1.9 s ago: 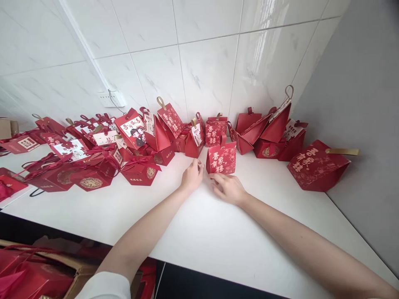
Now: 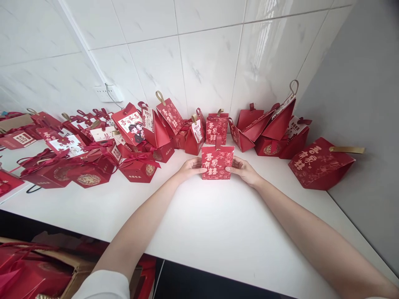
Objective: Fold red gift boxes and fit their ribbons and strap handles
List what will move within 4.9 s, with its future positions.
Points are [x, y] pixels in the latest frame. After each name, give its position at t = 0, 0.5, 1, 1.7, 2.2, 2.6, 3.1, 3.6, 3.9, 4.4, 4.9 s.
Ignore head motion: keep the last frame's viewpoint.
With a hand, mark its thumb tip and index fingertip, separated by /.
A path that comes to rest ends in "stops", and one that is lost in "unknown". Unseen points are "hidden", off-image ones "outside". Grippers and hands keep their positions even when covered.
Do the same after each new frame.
red floral gift box with red strap: [217, 163] [218, 163] [215, 164] [212, 175] stops
left hand: [207, 171]/[208, 160] [208, 167]/[209, 160] [208, 164]/[207, 157] [211, 161]/[208, 169] [211, 161]/[206, 171] [211, 161]/[205, 171] [214, 164]/[212, 165] [215, 165]/[210, 168] [214, 165]/[209, 169] [213, 163]/[215, 158] [214, 162]/[214, 162]
right hand: [228, 169]/[224, 159] [228, 167]/[225, 160] [225, 167]/[225, 158] [219, 177]/[217, 162] [219, 175]/[213, 164] [217, 177]/[212, 164] [223, 175]/[235, 155] [226, 165]/[228, 165] [229, 166]/[228, 169] [228, 169]/[223, 167] [227, 169]/[222, 167]

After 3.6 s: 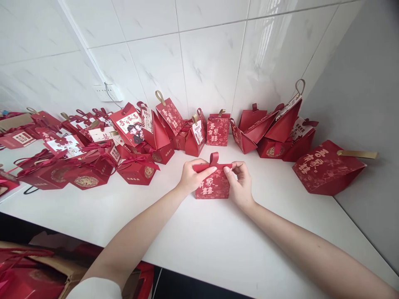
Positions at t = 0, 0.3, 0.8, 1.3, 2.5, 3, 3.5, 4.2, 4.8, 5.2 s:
red floral gift box with red strap: [213, 181] [213, 181] [212, 182] [212, 182] [212, 161] [214, 163] [211, 159] [217, 165] [217, 155] [218, 165]
left hand: [216, 169]/[211, 171] [215, 169]/[210, 172] [214, 167]/[217, 162] [215, 166]/[216, 166] [216, 179]/[207, 180] [209, 178]/[207, 179] [204, 167]/[201, 161] [206, 165]/[205, 164] [206, 167]/[203, 168] [208, 167]/[210, 159]
right hand: [228, 169]/[230, 169] [232, 170]/[230, 173] [230, 173]/[225, 170] [228, 173]/[224, 170] [222, 173]/[221, 172] [222, 177]/[223, 180] [234, 165]/[232, 166] [233, 170]/[238, 155] [232, 167]/[232, 169] [222, 173]/[227, 157]

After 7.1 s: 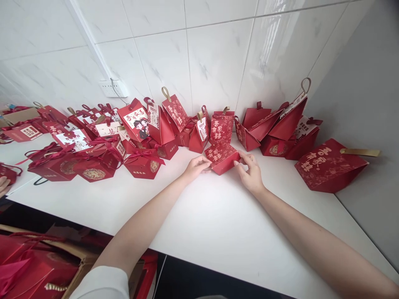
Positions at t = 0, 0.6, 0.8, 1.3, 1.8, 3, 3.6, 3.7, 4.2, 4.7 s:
left hand: [212, 164]/[211, 165] [212, 161]/[217, 165] [214, 163]/[220, 165] [207, 158]/[216, 161] [209, 160]/[216, 160] [215, 172]/[213, 173] [212, 175]/[209, 177] [212, 175]/[209, 177] [217, 185]/[213, 189] [213, 166]/[214, 155]
right hand: [236, 162]/[236, 153] [229, 166]/[230, 162] [228, 166]/[231, 162] [225, 173]/[220, 167] [218, 183]/[207, 173] [226, 171]/[227, 176] [225, 174]/[228, 180] [225, 174]/[228, 180] [232, 165]/[231, 166] [226, 167]/[234, 151]

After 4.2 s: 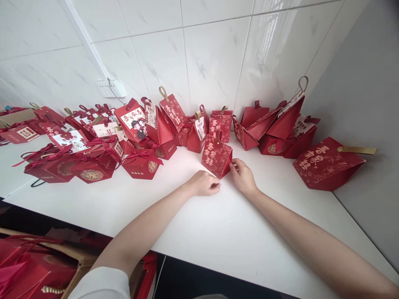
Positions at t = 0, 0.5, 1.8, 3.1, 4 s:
left hand: [216, 185]/[211, 188] [211, 166]/[212, 154] [206, 166]/[205, 164] [207, 172]/[205, 168] [210, 166]/[208, 164]
right hand: [230, 164]/[229, 166] [225, 167]/[233, 151] [231, 165]/[231, 166] [228, 172]/[226, 168] [231, 167]/[230, 165]

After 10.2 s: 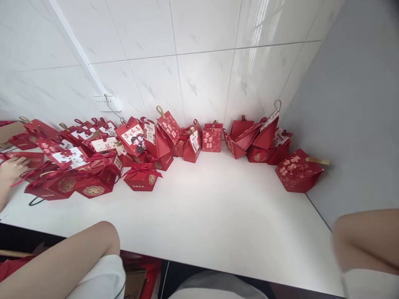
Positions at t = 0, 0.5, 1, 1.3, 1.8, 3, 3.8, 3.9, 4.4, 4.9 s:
red floral gift box with gold strap: [299, 172] [297, 170] [247, 172] [236, 179] [228, 182] [215, 173] [213, 174] stops

